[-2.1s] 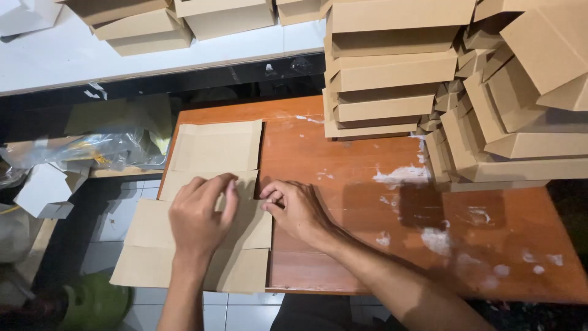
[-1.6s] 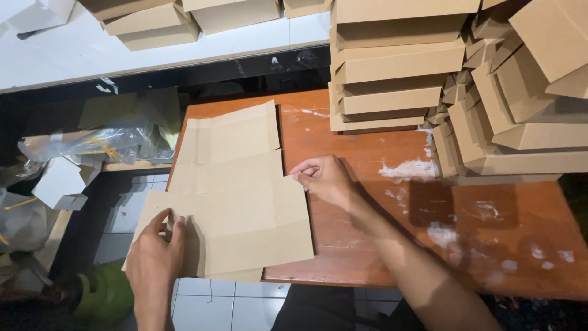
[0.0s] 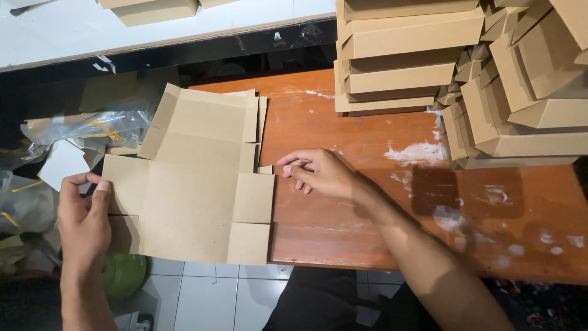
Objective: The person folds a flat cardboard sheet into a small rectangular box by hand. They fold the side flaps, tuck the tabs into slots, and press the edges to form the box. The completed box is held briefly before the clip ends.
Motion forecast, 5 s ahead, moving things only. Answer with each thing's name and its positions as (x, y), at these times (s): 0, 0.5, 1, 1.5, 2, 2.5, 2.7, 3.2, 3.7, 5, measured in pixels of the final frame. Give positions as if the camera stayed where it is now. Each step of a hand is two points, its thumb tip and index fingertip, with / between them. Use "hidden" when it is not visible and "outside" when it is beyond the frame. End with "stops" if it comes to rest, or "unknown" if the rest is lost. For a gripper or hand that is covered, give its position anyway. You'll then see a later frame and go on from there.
brown cardboard box blank: (198, 179) (262, 171) (265, 173) (265, 163) (253, 165) (251, 158) (251, 159) (241, 152) (238, 151) (234, 149)
left hand: (102, 186)/(100, 185) (186, 204)/(187, 190) (268, 255)/(270, 225) (244, 218)/(246, 212) (291, 227)/(287, 200) (274, 207)/(265, 199) (282, 198)/(270, 193) (268, 161)/(264, 159) (227, 163)/(238, 148) (207, 221)/(200, 206)
right hand: (290, 169)/(277, 170) (311, 127)/(303, 123) (305, 159)/(300, 127) (308, 146)/(303, 128) (299, 185)/(283, 150) (298, 183)/(282, 148) (294, 186)/(279, 148) (285, 172)/(280, 134) (266, 195)/(263, 179) (290, 167)/(303, 157)

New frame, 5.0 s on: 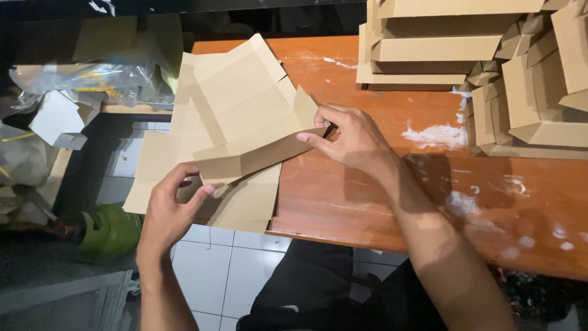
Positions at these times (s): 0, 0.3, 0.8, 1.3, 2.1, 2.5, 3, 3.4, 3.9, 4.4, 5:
brown cardboard box blank: (250, 112) (250, 112) (252, 109) (255, 108) (250, 104) (250, 107) (247, 103) (247, 103) (249, 115) (258, 123) (261, 117)
left hand: (213, 188)/(207, 172) (217, 167)/(179, 144) (232, 149)/(219, 145) (229, 128)/(199, 109) (227, 125)/(219, 117) (223, 133)/(216, 122) (217, 134)/(216, 122) (214, 142)/(221, 133) (232, 168)/(227, 145) (219, 176)/(223, 155) (255, 182)/(194, 135)
right hand: (307, 138)/(322, 129) (303, 144)/(319, 131) (287, 159)/(289, 119) (291, 153)/(295, 120) (291, 154)/(298, 121) (293, 145)/(299, 118) (307, 127)/(304, 116) (309, 127)/(305, 115) (311, 128)/(307, 117) (316, 125)/(309, 111) (315, 131)/(321, 84)

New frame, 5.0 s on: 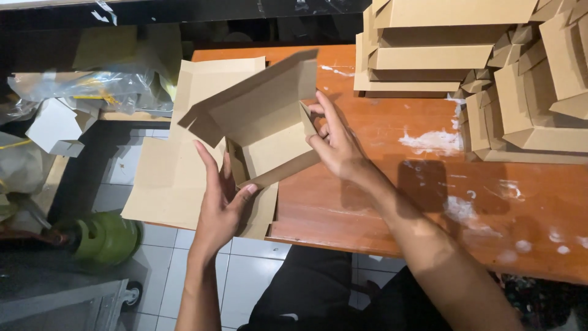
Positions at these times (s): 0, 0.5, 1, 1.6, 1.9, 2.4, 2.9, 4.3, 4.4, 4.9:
brown cardboard box blank: (262, 124) (266, 138) (268, 140) (254, 140) (254, 140) (253, 142) (252, 148) (255, 131) stops
left hand: (256, 188)/(195, 141) (244, 180)/(214, 133) (238, 177)/(218, 123) (232, 167)/(213, 118) (217, 179)/(212, 117) (213, 149)/(206, 118) (197, 147)/(190, 115) (256, 163)/(261, 145) (280, 171)/(259, 149) (288, 169)/(283, 133)
right hand: (314, 138)/(320, 92) (304, 136)/(313, 95) (308, 140)/(299, 103) (313, 147)/(298, 109) (301, 145)/(297, 107) (294, 150)/(298, 108) (286, 165)/(292, 124) (300, 138)/(303, 124) (301, 137)/(304, 122) (300, 132)/(297, 122)

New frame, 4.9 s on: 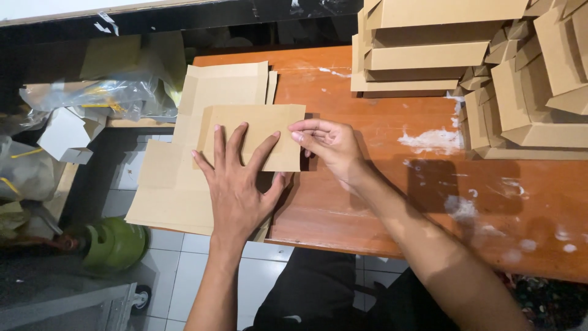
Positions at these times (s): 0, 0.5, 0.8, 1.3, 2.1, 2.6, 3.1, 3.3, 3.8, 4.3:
left hand: (284, 172)/(277, 137) (290, 166)/(277, 137) (296, 165)/(271, 130) (287, 161)/(272, 127) (271, 173)/(272, 135) (253, 171)/(270, 138) (264, 187)/(276, 145) (280, 177)/(275, 140) (286, 195)/(276, 141) (282, 162)/(279, 139)
right hand: (294, 135)/(292, 125) (292, 135)/(290, 125) (291, 140)/(290, 123) (289, 146)/(292, 117) (282, 158)/(288, 118) (287, 154)/(282, 132) (292, 145)/(290, 129) (301, 145)/(302, 128) (286, 157)/(297, 137) (311, 133)/(301, 134)

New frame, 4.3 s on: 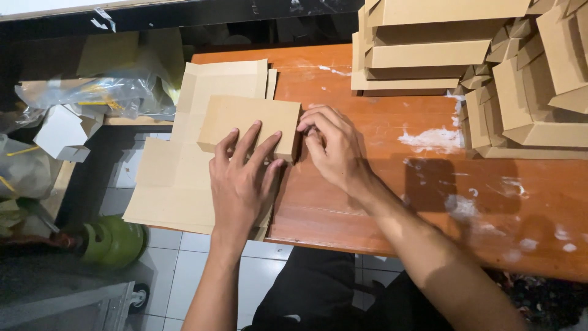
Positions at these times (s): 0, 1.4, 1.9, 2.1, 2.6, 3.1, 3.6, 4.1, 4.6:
left hand: (283, 160)/(280, 137) (211, 158)/(211, 154) (208, 159)/(195, 156) (207, 157)/(191, 148) (207, 151)/(207, 147) (210, 158)/(201, 147) (203, 160)/(213, 144) (213, 154)/(192, 147) (211, 159)/(211, 153)
right hand: (312, 131)/(302, 131) (293, 136)/(292, 120) (293, 136)/(292, 121) (294, 137)/(292, 119) (292, 136)/(292, 117) (294, 135)/(292, 118) (290, 137)/(289, 118) (288, 145)/(289, 119) (288, 146)/(289, 118)

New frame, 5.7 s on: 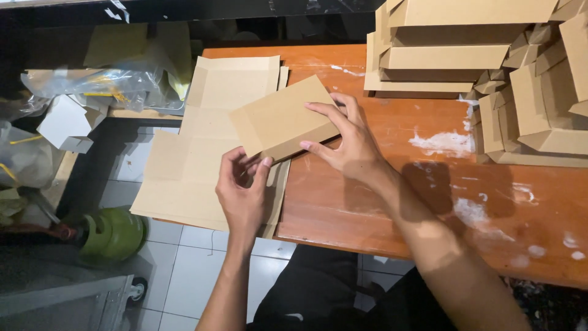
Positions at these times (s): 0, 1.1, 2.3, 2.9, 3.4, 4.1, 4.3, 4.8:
brown cardboard box blank: (285, 120) (289, 120) (285, 126) stops
left hand: (269, 161)/(249, 150) (283, 166)/(259, 138) (274, 182)/(256, 136) (256, 173)/(250, 141) (273, 188)/(255, 139) (270, 178)/(263, 131) (259, 178)/(254, 122) (264, 173)/(258, 137)
right hand: (303, 146)/(307, 104) (305, 152)/(311, 103) (295, 164)/(299, 112) (298, 147)/(296, 115) (296, 155)/(300, 119) (294, 155)/(298, 120) stops

